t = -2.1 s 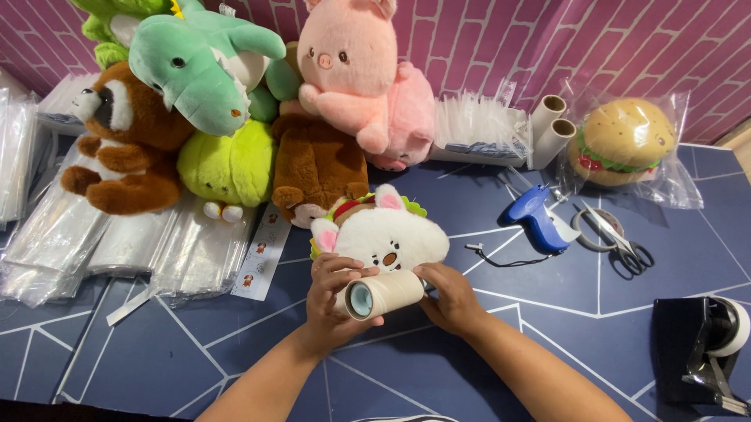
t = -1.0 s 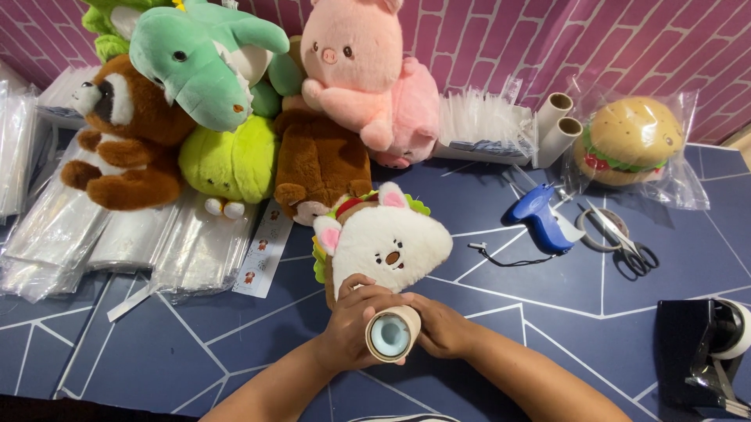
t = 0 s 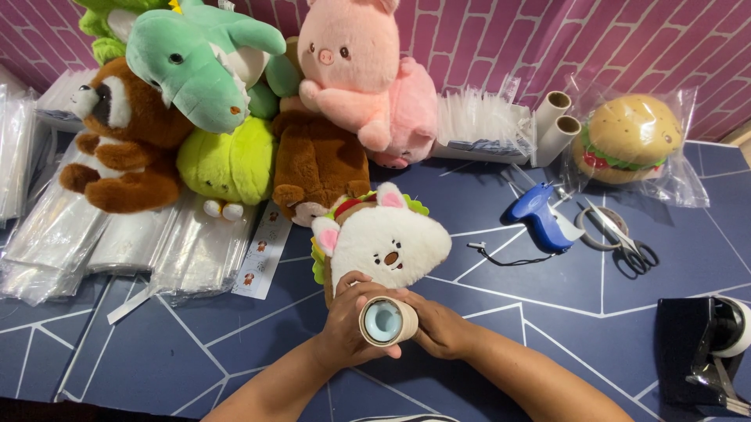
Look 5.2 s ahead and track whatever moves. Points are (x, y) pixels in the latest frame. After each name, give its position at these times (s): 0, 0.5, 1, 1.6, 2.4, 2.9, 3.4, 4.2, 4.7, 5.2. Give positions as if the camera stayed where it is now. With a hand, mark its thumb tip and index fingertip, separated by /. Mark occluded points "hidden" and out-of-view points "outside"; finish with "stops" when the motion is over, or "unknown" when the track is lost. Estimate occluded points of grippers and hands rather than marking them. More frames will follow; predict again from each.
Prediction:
lint roller with light blue handle: (388, 319) (387, 306) (379, 282) (373, 272) (377, 276) (378, 270) stops
left hand: (402, 358)/(382, 296) (391, 332)/(362, 277) (373, 304)/(355, 251) (361, 289)/(342, 237) (373, 293)/(347, 246) (375, 291)/(345, 241) (375, 292)/(344, 242) (370, 289)/(345, 245) (351, 276)/(345, 248) (352, 280)/(346, 244)
right hand: (404, 329)/(385, 303) (410, 321)/(401, 291) (416, 292)/(418, 284) (422, 283)/(405, 294) (426, 284)/(413, 281) (425, 281)/(404, 281) (426, 279)/(402, 284) (427, 278)/(407, 283) (427, 270)/(403, 286) (415, 271)/(413, 258)

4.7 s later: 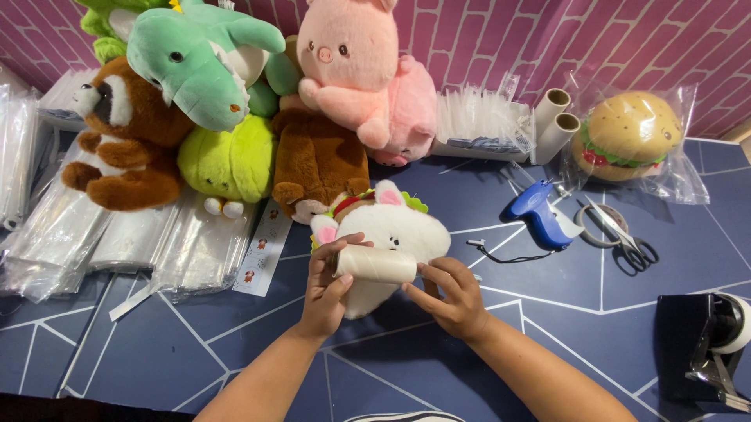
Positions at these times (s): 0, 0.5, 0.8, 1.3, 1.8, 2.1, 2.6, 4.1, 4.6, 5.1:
left hand: (350, 274)/(344, 246) (352, 278)/(345, 242) (350, 273)/(353, 253) (356, 276)/(349, 246) (366, 280)/(344, 245) (360, 282)/(345, 244) (362, 286)/(351, 241) (366, 292)/(350, 234) (368, 296)/(356, 244) (365, 303)/(351, 242)
right hand: (426, 268)/(402, 284) (414, 269)/(413, 256) (415, 277)/(410, 262) (423, 276)/(407, 269) (416, 271)/(412, 260) (412, 275)/(415, 258) (417, 278)/(420, 258) (429, 277)/(406, 275) (435, 281)/(417, 280) (420, 284)/(406, 298)

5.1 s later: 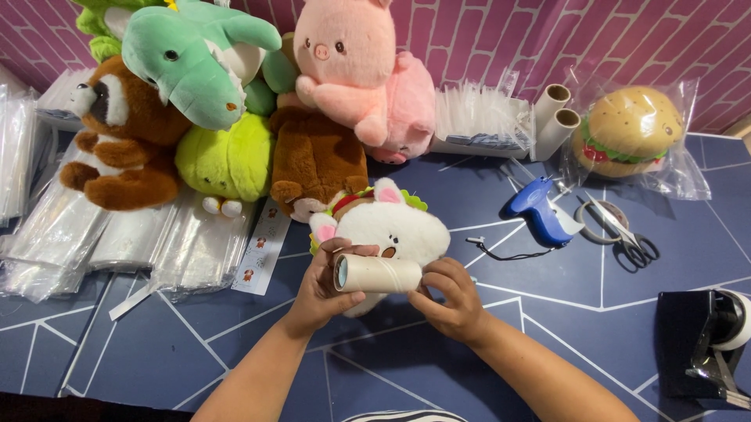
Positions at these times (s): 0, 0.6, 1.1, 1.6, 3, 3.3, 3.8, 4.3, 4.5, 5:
lint roller with light blue handle: (381, 274) (390, 301) (385, 298) (396, 316) (398, 327) stops
left hand: (364, 300)/(349, 239) (387, 325)/(369, 287) (393, 321)/(373, 271) (396, 322)/(391, 285) (399, 325)/(395, 298) stops
right hand: (419, 281)/(405, 295) (409, 305)/(421, 298) (418, 309)/(413, 286) (415, 328)/(403, 298) (418, 328)/(396, 308) stops

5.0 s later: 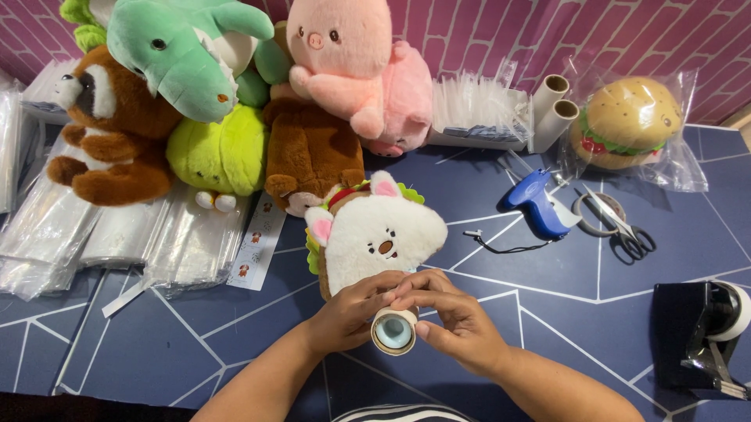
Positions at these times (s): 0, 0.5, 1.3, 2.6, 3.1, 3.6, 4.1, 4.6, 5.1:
lint roller with light blue handle: (394, 327) (394, 328) (396, 329) (397, 312) (400, 299) (342, 246) (371, 261) (376, 265) (376, 282)
left hand: (394, 327)/(393, 296) (394, 328)/(392, 297) (395, 330)/(398, 302) (391, 336)/(398, 276) (391, 315)/(401, 269) (322, 254)/(335, 218) (360, 269)/(361, 226) (379, 287)/(364, 234) (393, 306)/(373, 268)
right hand: (414, 325)/(391, 310) (414, 324)/(392, 310) (424, 325)/(394, 316) (414, 318)/(411, 305) (413, 295)/(412, 290) (398, 295)/(391, 298) (430, 256)/(440, 249) (395, 284)/(403, 272) (399, 289)/(401, 281)

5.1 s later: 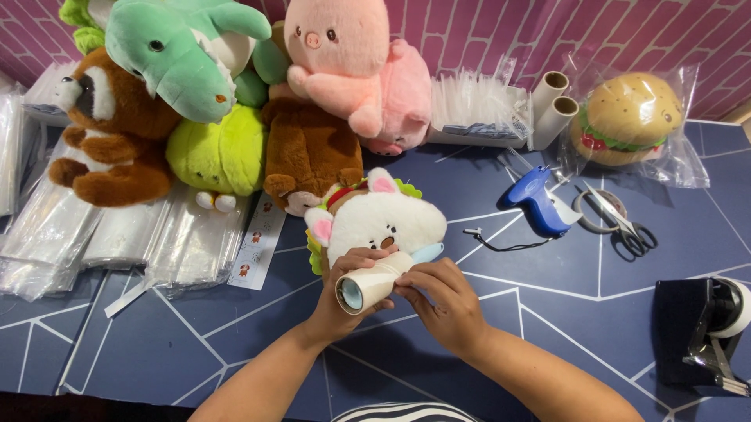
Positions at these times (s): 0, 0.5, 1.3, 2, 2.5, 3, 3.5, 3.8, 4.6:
lint roller with light blue handle: (375, 281) (378, 285) (378, 287) (375, 285) (377, 289) (366, 286) (369, 286) (373, 279) (374, 260)
white sticky lint sheet: hidden hidden hidden hidden hidden (383, 300) (394, 292) (387, 258) (397, 261)
left hand: (393, 306)/(373, 267) (395, 308)/(371, 270) (399, 311)/(371, 272) (395, 310)/(368, 270) (394, 318)/(373, 274) (392, 292)/(365, 266) (401, 312)/(402, 269) (396, 312)/(397, 272) (390, 282)/(384, 248)
right hand: (399, 288)/(401, 280) (402, 289)/(401, 285) (402, 290)/(403, 284) (401, 288)/(401, 281) (403, 298)/(403, 293) (405, 304)/(402, 296) (419, 287)/(416, 286) (421, 273)/(418, 262) (411, 272)/(417, 281)

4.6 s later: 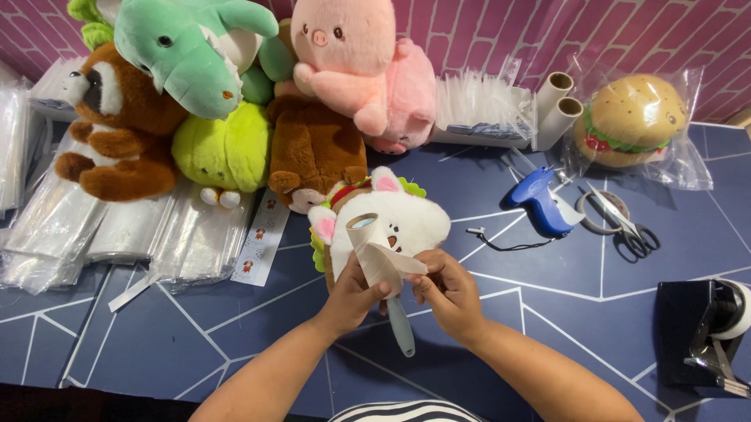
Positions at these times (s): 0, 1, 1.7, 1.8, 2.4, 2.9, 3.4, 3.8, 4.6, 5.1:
white sticky lint sheet: (400, 261) (418, 257) (425, 258) (425, 257) (436, 253) (451, 248) (462, 247) (470, 248) (484, 250) (500, 248)
left hand: (393, 282)/(387, 248) (365, 264)/(376, 235) (358, 267)/(375, 230) (348, 259)/(381, 238) (367, 270)/(381, 238) (368, 270)/(379, 238) (378, 283)/(379, 240) (373, 300)/(374, 242) (366, 286)/(360, 227) (372, 273)/(352, 231)
right hand: (414, 272)/(420, 281) (434, 270)/(420, 270) (447, 271)/(432, 268) (450, 270)/(435, 267) (472, 267)/(459, 265) (494, 257)/(481, 254) (519, 252)/(507, 251) (531, 251)/(519, 250) (546, 254)/(534, 250) (563, 255)/(550, 253)

